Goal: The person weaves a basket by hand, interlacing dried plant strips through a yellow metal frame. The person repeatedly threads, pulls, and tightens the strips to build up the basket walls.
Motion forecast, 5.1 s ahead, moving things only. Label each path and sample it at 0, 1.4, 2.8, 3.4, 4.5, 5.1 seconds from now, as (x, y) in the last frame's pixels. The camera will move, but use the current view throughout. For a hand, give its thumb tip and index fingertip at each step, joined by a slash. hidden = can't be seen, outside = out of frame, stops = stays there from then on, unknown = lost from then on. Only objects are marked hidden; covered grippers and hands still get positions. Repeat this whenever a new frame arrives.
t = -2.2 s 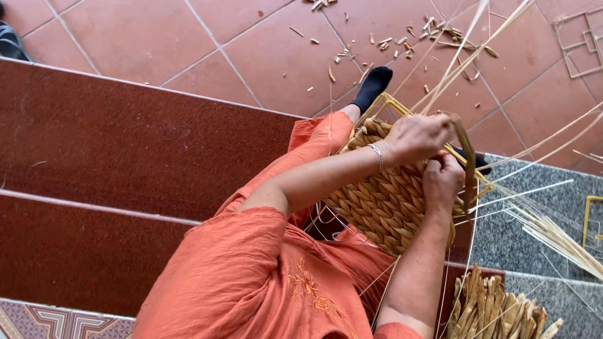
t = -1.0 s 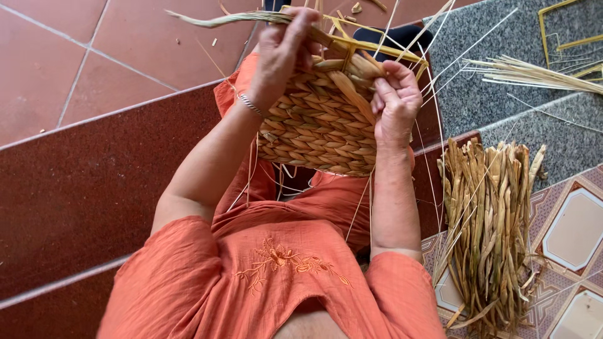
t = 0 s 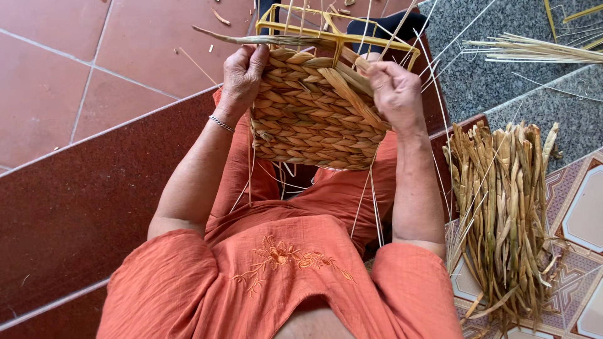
dried plant weaving strip: (297, 41) (355, 91) (406, 71) (394, 82) (386, 57) (379, 86)
left hand: (263, 47)/(267, 53) (341, 41)/(335, 45) (345, 61)/(337, 56) (348, 48)/(351, 40) (355, 67)/(356, 61) (356, 42)/(356, 21)
right hand: (383, 67)/(369, 75) (365, 105)/(380, 100) (355, 57)/(380, 56) (381, 87)/(397, 64) (387, 60)/(400, 52) (396, 80)/(409, 92)

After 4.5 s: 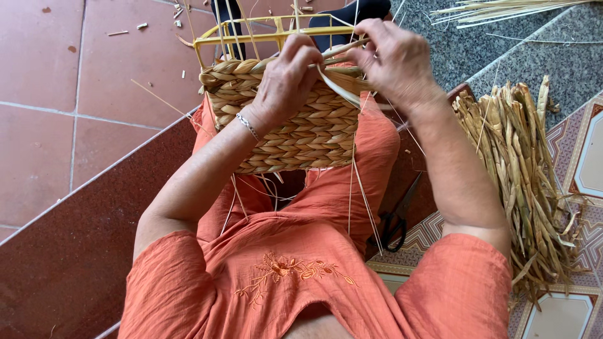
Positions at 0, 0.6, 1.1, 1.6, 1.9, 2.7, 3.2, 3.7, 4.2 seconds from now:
dried plant weaving strip: (347, 49) (350, 78) (349, 85) (378, 38) (373, 41) (355, 84) (374, 87) (375, 51) (369, 53)
left hand: (319, 65)/(317, 60) (317, 41)/(311, 21) (319, 57)/(326, 54) (322, 70)/(331, 65) (347, 73)/(326, 66) (337, 57)/(327, 50) (363, 74)/(367, 58) (356, 64)/(353, 57) (352, 81)/(351, 68)
right hand: (348, 52)/(360, 41) (366, 68)/(382, 78) (360, 91)/(371, 84) (376, 17)/(380, 26) (383, 39)/(390, 38) (362, 77)/(373, 82) (378, 95)/(390, 95) (397, 40)/(403, 43) (370, 64)/(360, 59)

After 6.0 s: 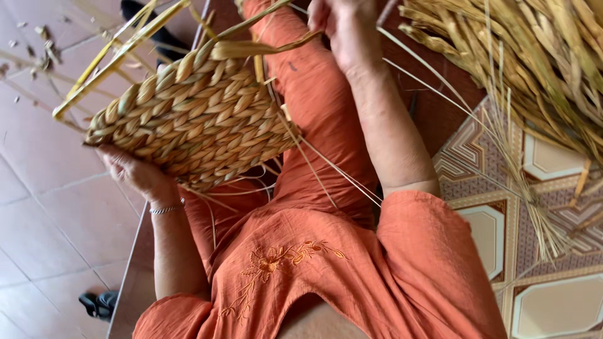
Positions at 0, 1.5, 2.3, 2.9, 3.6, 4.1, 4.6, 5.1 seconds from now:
woven basket on yellow metal frame: (184, 108) (225, 106) stops
dried plant weaving strip: (269, 45) (329, 33) stops
tied bundle of thin pale sticks: (514, 174) (516, 147) (464, 146) (496, 125) (507, 120) (500, 98) (525, 101) (594, 160)
single thin pale stick: hidden hidden (355, 82) (354, 31) (369, 25) outside (264, 41) (300, 31)
left hand: (100, 150)/(112, 128) (312, 136)/(315, 118) (374, 92)/(382, 92) (432, 117)/(444, 105) (387, 13)/(387, 22) outside outside outside
right hand: outside/(318, 0) (467, 98)/(467, 98) (436, 136)/(448, 137) (461, 112)/(464, 125) (452, 99)/(467, 95) (461, 79)/(470, 81) (489, 53)/(496, 36) (364, 89)/(352, 86)

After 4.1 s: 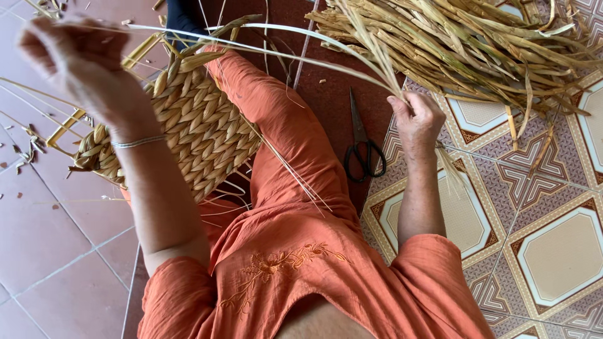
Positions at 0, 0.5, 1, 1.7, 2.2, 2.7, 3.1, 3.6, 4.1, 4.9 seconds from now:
woven basket on yellow metal frame: (170, 122) (170, 122) (170, 122) (170, 124) (182, 125) (187, 123) (200, 118) (196, 114) (188, 120) (175, 125)
dried plant weaving strip: (215, 45) (215, 45) (215, 45) (238, 36) (234, 32) (246, 36) (256, 44) (259, 47) (245, 36) (122, 120)
tied bundle of thin pale sticks: (405, 102) (407, 99) (392, 122) stops
single thin pale stick: (236, 45) (211, 80) (238, 69) (333, 87) (328, 88) (296, 96) (259, 85) (262, 80) (254, 79) (237, 68)
left hand: (35, 26)/(62, 26) (21, 57)/(29, 49) (73, 43)/(84, 38) (227, 56)/(224, 48) (225, 47)/(222, 32) (241, 32)/(244, 14) (261, 15)/(258, 17) (242, 45)/(239, 25) (212, 34)/(197, 34) (114, 119)/(141, 103)
right hand: (394, 94)/(403, 95) (402, 69)/(404, 55) (301, 109)/(292, 108) (332, 78)/(329, 71) (329, 90)/(329, 77) (297, 94)/(295, 82) (255, 78)/(247, 68) (246, 75)/(239, 64) (237, 70)/(245, 64) (221, 35)/(220, 31)

